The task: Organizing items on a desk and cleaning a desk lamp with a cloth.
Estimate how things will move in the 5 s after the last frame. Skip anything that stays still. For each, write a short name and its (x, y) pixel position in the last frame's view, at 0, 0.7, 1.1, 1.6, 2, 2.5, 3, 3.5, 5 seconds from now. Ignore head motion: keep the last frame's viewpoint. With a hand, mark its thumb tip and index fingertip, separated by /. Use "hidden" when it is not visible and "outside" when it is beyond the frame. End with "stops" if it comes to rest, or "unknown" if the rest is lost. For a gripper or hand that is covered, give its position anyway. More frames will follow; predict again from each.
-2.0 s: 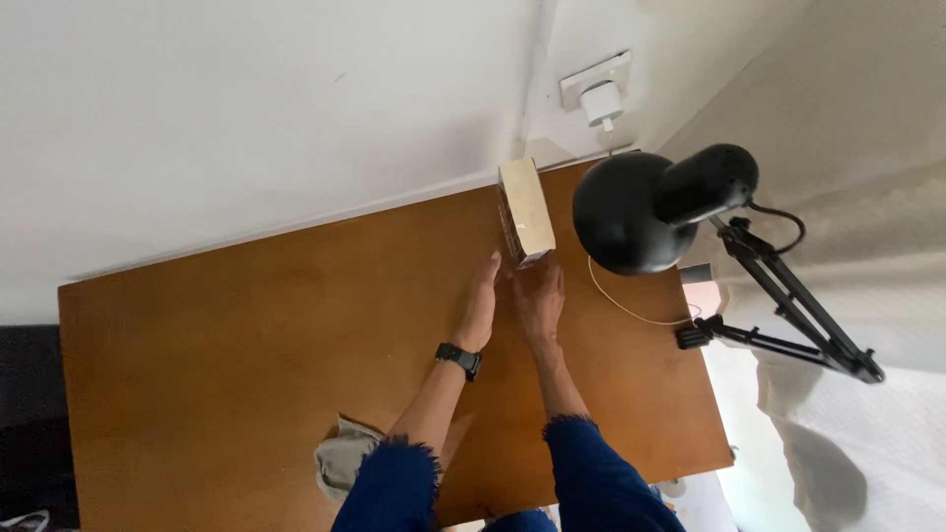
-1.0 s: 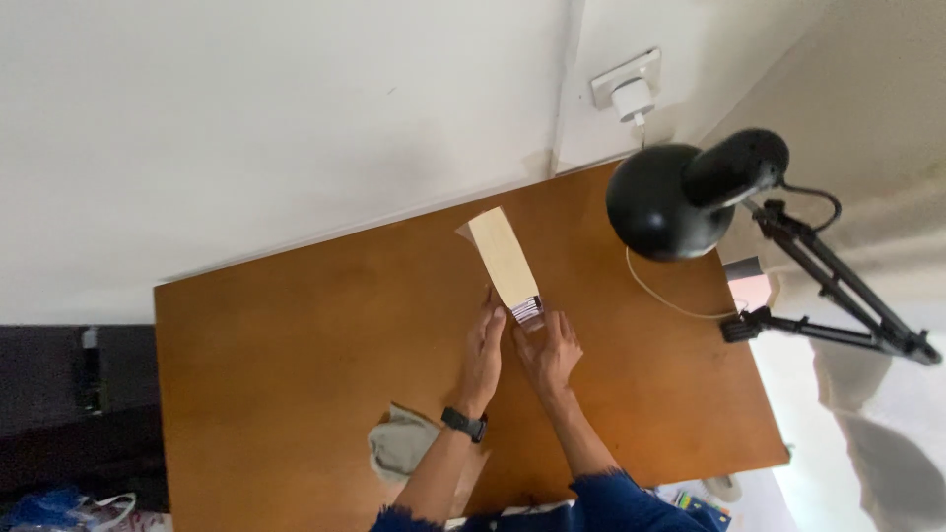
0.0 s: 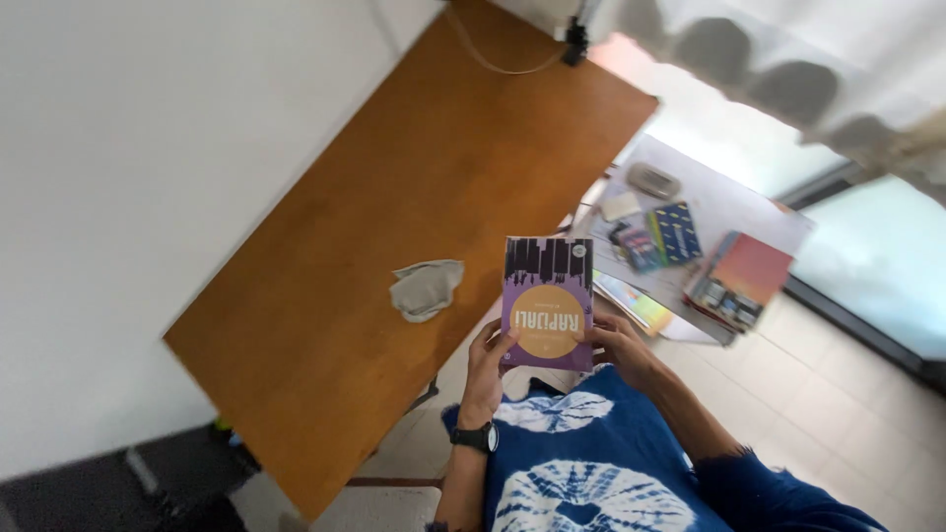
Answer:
purple paperback book: (547, 303) (709, 339) (745, 326) (725, 268) (715, 267) (711, 268) (731, 261) (742, 271) (742, 271)
grey cleaning cloth: (426, 290) (426, 290) (426, 290) (426, 290) (426, 290) (426, 290) (426, 290) (426, 290) (406, 280)
left hand: (514, 329)/(513, 316) (745, 363)/(721, 352) (791, 339)/(765, 327) (737, 257)/(718, 251) (733, 250)/(712, 242) (722, 257)/(697, 251) (693, 305)/(678, 299) (515, 344)/(512, 336) (415, 303)/(412, 308)
right hand: (579, 334)/(568, 323) (816, 388)/(790, 371) (853, 368)/(829, 355) (802, 284)/(791, 278) (769, 283)/(767, 276) (767, 283)/(769, 276) (774, 301)/(769, 292) (593, 336)/(587, 328) (426, 260)/(425, 248)

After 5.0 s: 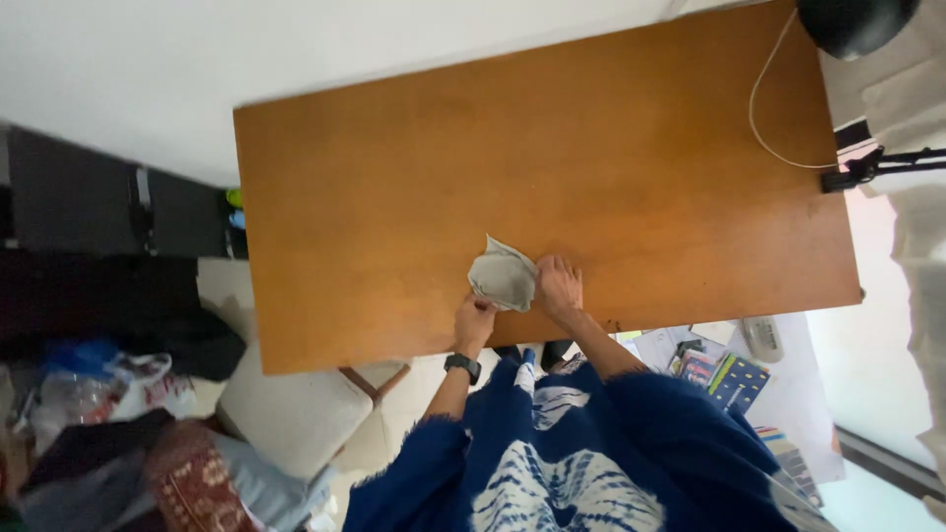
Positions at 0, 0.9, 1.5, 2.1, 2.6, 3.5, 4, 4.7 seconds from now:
grey cleaning cloth: (503, 276) (609, 289) (769, 212) (746, 241) (768, 328) (811, 223) (927, 185) (830, 231)
black swing-arm desk lamp: (857, 21) (857, 21) (857, 21) (816, 65) (796, 193) (818, 204) (801, 229) (825, 199)
left hand: (495, 302)/(488, 303) (605, 257)/(601, 265) (784, 57)/(782, 68) (774, 83)/(800, 93) (760, 227)/(784, 242) (730, 247)/(749, 257) (779, 241)/(805, 254) (795, 218)/(817, 233)
right hand: (536, 277)/(543, 264) (627, 276)/(628, 272) (803, 220)/(787, 215) (774, 247)/(766, 240) (780, 341)/(780, 335) (807, 259)/(816, 221) (847, 178)/(858, 188) (884, 222)/(857, 209)

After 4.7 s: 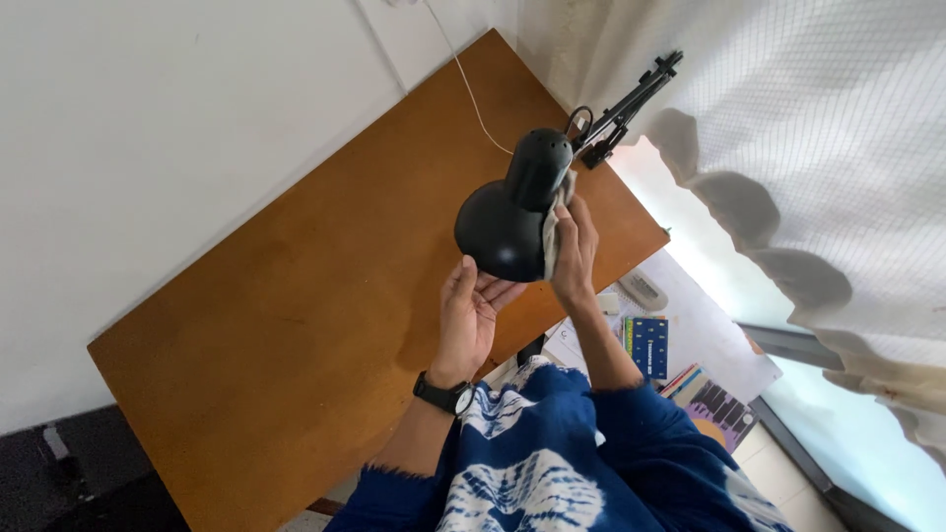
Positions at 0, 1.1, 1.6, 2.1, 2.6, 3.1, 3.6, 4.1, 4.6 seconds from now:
grey cleaning cloth: (557, 222) (556, 168) (493, 254) (501, 247) (506, 174) (512, 225) (515, 164) (544, 242) (650, 224)
black swing-arm desk lamp: (516, 211) (515, 236) (540, 204) (543, 210) (524, 224) (535, 215) (535, 221) (518, 201) (514, 223)
left hand: (467, 260)/(497, 260) (470, 277)/(502, 281) (448, 277)/(488, 258) (489, 269)/(460, 229) (512, 174)/(523, 187) (540, 256)/(525, 208) (531, 167)/(527, 173) (557, 281)/(554, 240) (499, 270)/(452, 237)
right hand: (564, 211)/(553, 202) (498, 204)/(507, 195) (525, 256)/(531, 232) (577, 251)/(564, 242) (575, 256)/(558, 241) (573, 255)/(560, 241) (567, 250)/(559, 239) (585, 261)/(595, 229) (664, 234)/(652, 219)

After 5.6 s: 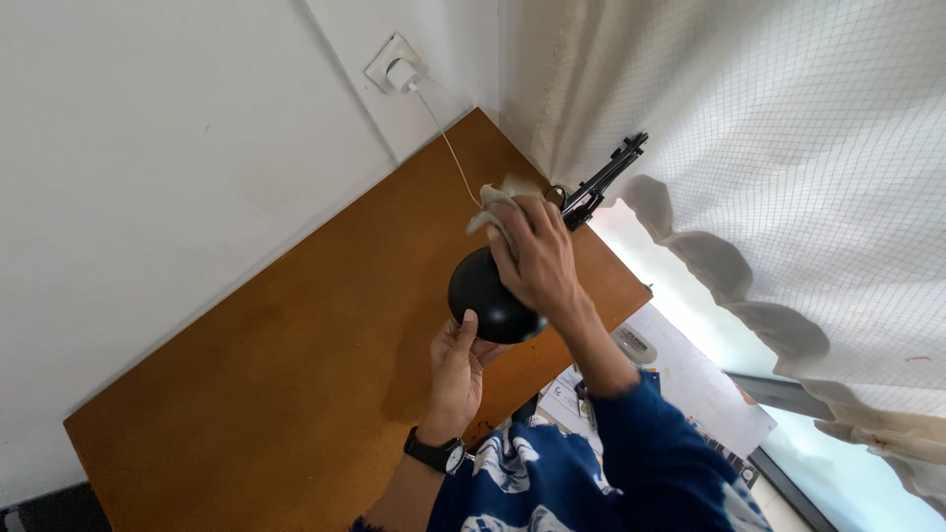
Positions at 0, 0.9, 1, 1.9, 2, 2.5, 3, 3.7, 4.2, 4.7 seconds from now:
grey cleaning cloth: (501, 210) (536, 177) (536, 180) (553, 205) (558, 201) (559, 202) (523, 232) (471, 276) (501, 300) (459, 340)
black swing-arm desk lamp: (498, 278) (508, 272) (508, 270) (507, 272) (507, 272) (504, 269) (500, 270) (505, 258) (493, 264) (487, 265)
left hand: (469, 313)/(486, 315) (469, 306)/(484, 301) (470, 306)/(485, 301) (468, 303)/(484, 298) (468, 302)/(484, 297) (466, 302)/(482, 300) (461, 303)/(477, 296) (433, 305)/(462, 293) (445, 308)/(467, 301) (425, 323)/(446, 312)
right hand: (495, 233)/(495, 207) (562, 182)/(548, 179) (546, 170)/(535, 175) (566, 200)/(561, 169) (573, 208)/(577, 178) (548, 234)/(543, 219) (543, 260)/(525, 242) (449, 330)/(445, 298) (498, 334)/(485, 316) (483, 359)/(473, 352)

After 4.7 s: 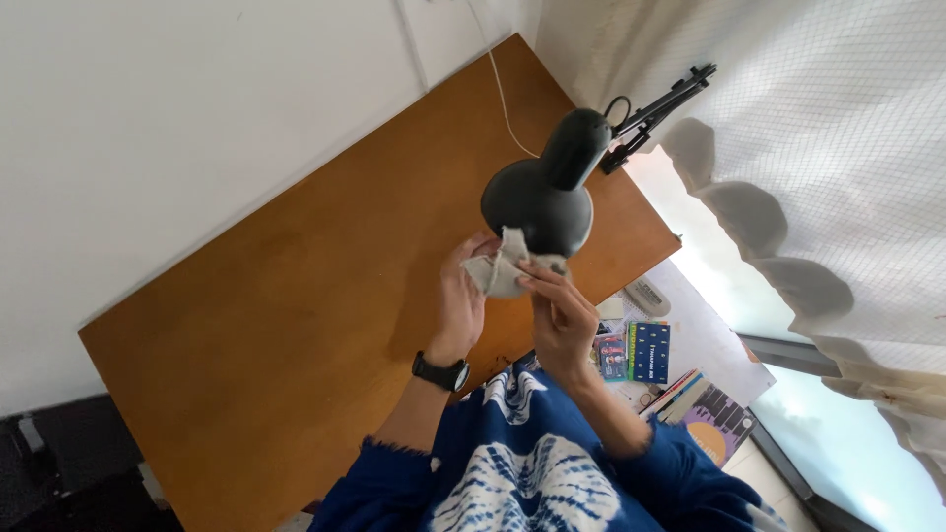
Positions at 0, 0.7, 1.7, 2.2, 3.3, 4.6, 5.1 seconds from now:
grey cleaning cloth: (507, 269) (487, 285) (565, 284) hidden (513, 246) hidden (535, 276)
black swing-arm desk lamp: (547, 189) (538, 211) (554, 201) (553, 205) (550, 197) (540, 195) (538, 197)
left hand: (469, 251)/(490, 242) (478, 275)/(473, 264) (519, 259)/(573, 257) (485, 220)/(544, 190) (486, 239)/(512, 223) (485, 234)/(537, 236) (505, 262)/(536, 262)
right hand: (534, 288)/(525, 279) (557, 213)/(578, 196) (586, 177)/(564, 194) (581, 181)/(561, 194) (583, 174)/(564, 187) (563, 174)/(557, 186) (561, 177)/(555, 191)

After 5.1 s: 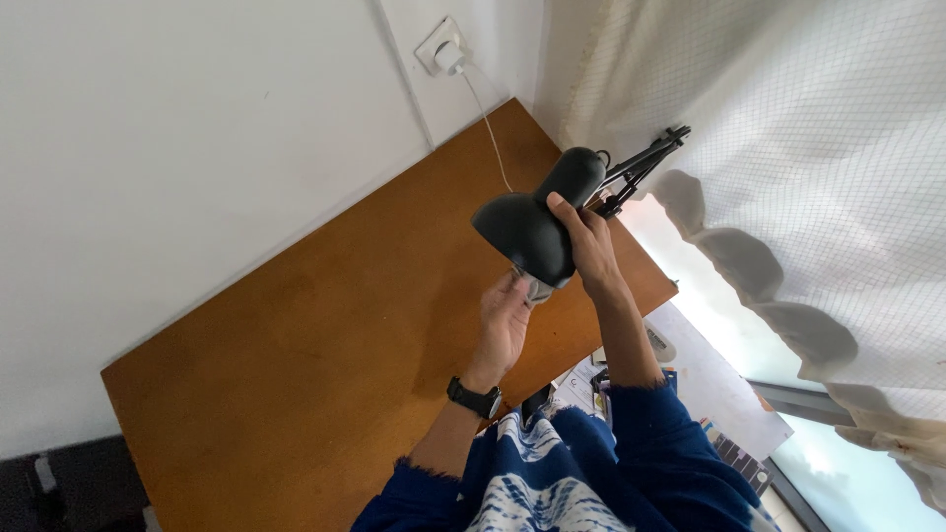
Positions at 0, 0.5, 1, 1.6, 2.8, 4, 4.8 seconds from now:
grey cleaning cloth: (535, 288) (500, 285) (637, 270) (551, 225) hidden (591, 176) (640, 132)
black swing-arm desk lamp: (538, 222) (547, 226) (547, 226) (529, 217) (527, 245) (541, 236) (539, 217)
left hand: (507, 275)/(536, 276) (505, 305)/(513, 299) (496, 291)/(497, 275) (494, 267)/(516, 276) (493, 280)/(514, 285) (578, 218)/(534, 174) (552, 202)/(514, 162)
right hand: (558, 202)/(555, 217) (583, 275)/(596, 254) (633, 274)/(649, 249) (511, 277)/(509, 249) (522, 179)/(525, 167) (601, 180)/(580, 162) (640, 138)/(625, 121)

